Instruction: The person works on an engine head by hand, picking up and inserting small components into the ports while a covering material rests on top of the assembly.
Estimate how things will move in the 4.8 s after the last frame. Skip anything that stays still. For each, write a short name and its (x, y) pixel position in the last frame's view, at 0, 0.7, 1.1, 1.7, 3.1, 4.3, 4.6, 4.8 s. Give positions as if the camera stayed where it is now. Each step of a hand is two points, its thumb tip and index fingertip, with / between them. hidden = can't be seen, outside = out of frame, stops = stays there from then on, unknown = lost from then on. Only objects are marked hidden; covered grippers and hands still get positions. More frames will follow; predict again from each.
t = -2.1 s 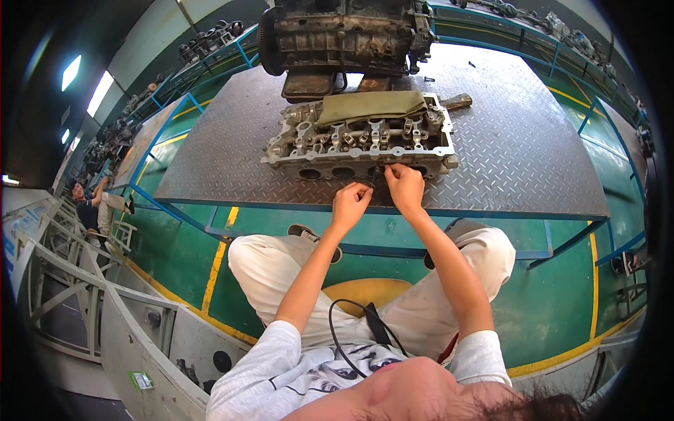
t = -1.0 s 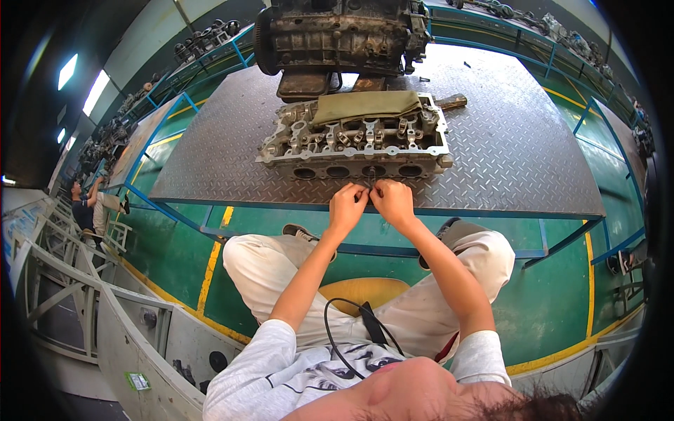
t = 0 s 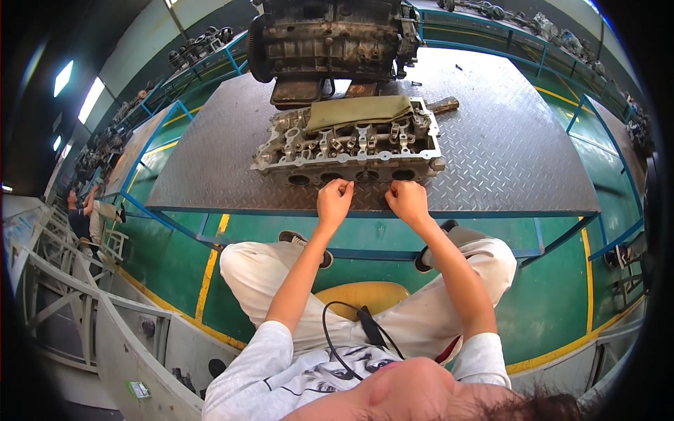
left hand: (352, 183)/(348, 186) (357, 201)/(350, 209) (350, 197)/(343, 206) (344, 175)/(340, 178) (352, 206)/(349, 203) (339, 177)/(344, 183) stops
right hand: (390, 191)/(395, 194) (381, 187)/(385, 189) (380, 187)/(385, 189) (378, 175)/(380, 180) (393, 185)/(395, 185) (384, 171)/(386, 176) (387, 173)/(388, 178) (376, 182)/(379, 187)

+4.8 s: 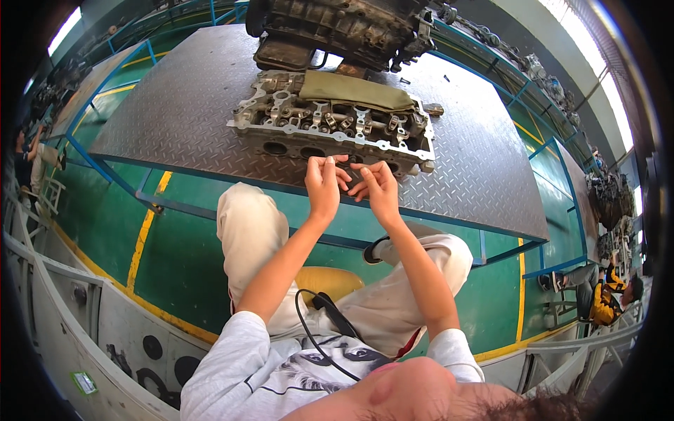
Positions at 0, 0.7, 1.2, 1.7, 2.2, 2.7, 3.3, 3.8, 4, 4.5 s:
thin wire strand: (350, 162) hidden hidden hidden hidden hidden (337, 171) (340, 169) (341, 174) (350, 163)
left hand: (330, 157)/(333, 164) (332, 158)/(333, 163) (341, 153)/(343, 152) (338, 154)/(343, 158) (342, 150)/(347, 149) (350, 153)/(350, 155) (332, 157)/(330, 156) (317, 152)/(320, 154) stops
right hand: (366, 168)/(366, 173) (358, 170)/(356, 171) (367, 164)/(367, 164) (361, 164)/(362, 168) (358, 168)/(356, 167) (353, 163)/(351, 165) (338, 190)/(344, 191) (359, 190)/(364, 192) (362, 193)/(367, 194) (383, 170)/(384, 176)

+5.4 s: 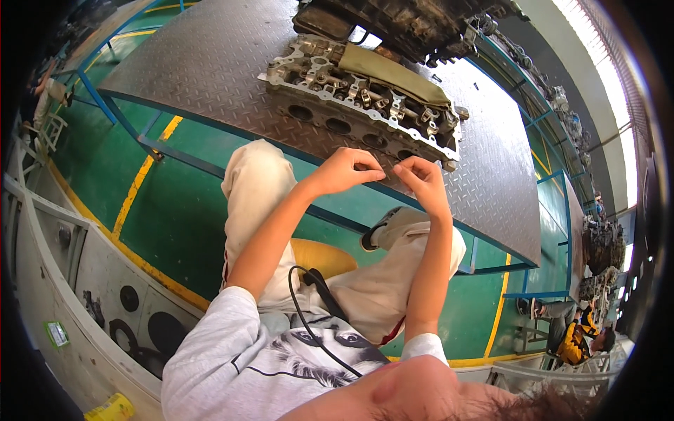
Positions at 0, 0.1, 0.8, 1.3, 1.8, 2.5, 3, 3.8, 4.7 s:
left hand: (380, 180)/(379, 177) (375, 170)/(374, 169) (305, 132)/(298, 138) (271, 120)/(263, 128) (246, 122)/(235, 132) (252, 53)/(243, 60) (251, 46)/(242, 53) (248, 72)/(233, 77) (247, 64)/(236, 70)
right hand: (397, 168)/(398, 175) (408, 162)/(407, 167) (386, 164)/(394, 176) (382, 178)/(388, 183) (375, 172)/(380, 173) (370, 129)/(373, 130) (360, 87)/(362, 87) (304, 113)/(308, 113) (264, 136)/(263, 135)

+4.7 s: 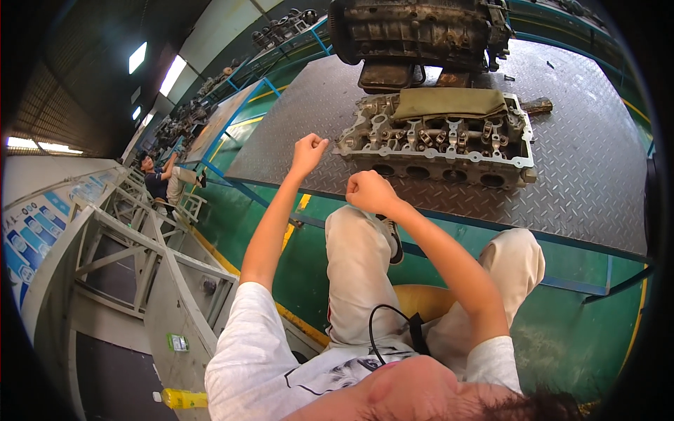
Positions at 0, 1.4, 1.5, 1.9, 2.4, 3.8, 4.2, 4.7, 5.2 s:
thin wire strand: hidden (349, 202) (359, 199) (409, 183) (426, 122) (422, 113) (406, 148) (387, 174) (363, 140)
left hand: (326, 140)/(320, 147) (334, 207)/(328, 206) (317, 196)/(313, 197) (295, 162)/(293, 168) (370, 182)/(367, 190) (358, 124)/(354, 126) (351, 148)/(357, 136) (349, 121)/(348, 126) (343, 127)/(347, 128)
right hand: (351, 197)/(352, 196) (362, 203)/(361, 200) (370, 204)/(374, 200) (408, 176)/(414, 182) (428, 112)/(424, 124) (427, 100)/(432, 107) (410, 130)/(414, 137) (376, 148)/(385, 158) (359, 130)/(369, 137)

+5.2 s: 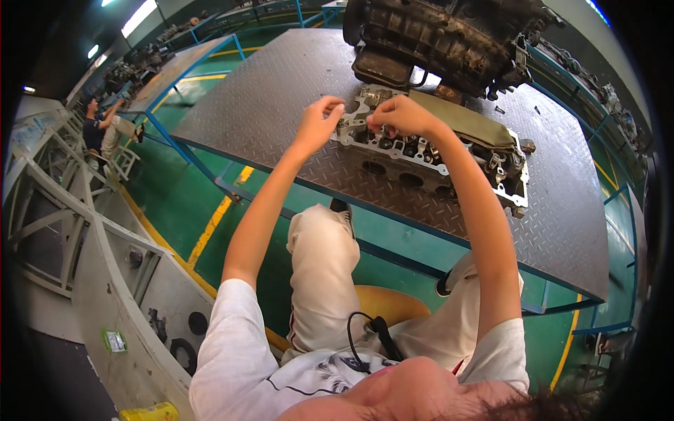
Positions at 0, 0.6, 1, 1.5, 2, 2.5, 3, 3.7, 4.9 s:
left hand: (346, 110)/(347, 112) (381, 173)/(369, 169) (370, 167)/(368, 171) (333, 152)/(337, 162) (315, 132)/(319, 140) (314, 128)/(317, 137) (318, 129)/(323, 137) (349, 100)/(342, 107) (319, 149)/(312, 147)
right hand: (369, 120)/(375, 130) (370, 116)/(377, 124) (368, 114)/(375, 120) (355, 105)/(363, 109) (343, 110)/(350, 109) (335, 117)/(341, 115) (347, 135)/(350, 133) (349, 148)/(357, 153) (357, 116)/(360, 116)

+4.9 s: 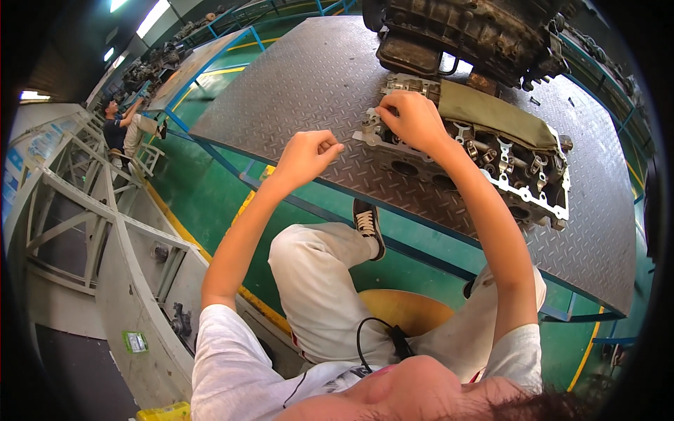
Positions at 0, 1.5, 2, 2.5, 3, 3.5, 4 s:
left hand: (340, 149)/(334, 147) (334, 158)/(334, 169) (330, 154)/(331, 164) (338, 155)/(339, 163) (370, 158)/(367, 160) (362, 157)/(360, 155) (356, 160)/(354, 159)
right hand: (382, 111)/(385, 111) (354, 110)/(360, 105) (351, 124)/(360, 117) (359, 101)/(366, 98) (356, 117)/(364, 111) (354, 116)/(362, 109) (342, 115)/(351, 111)

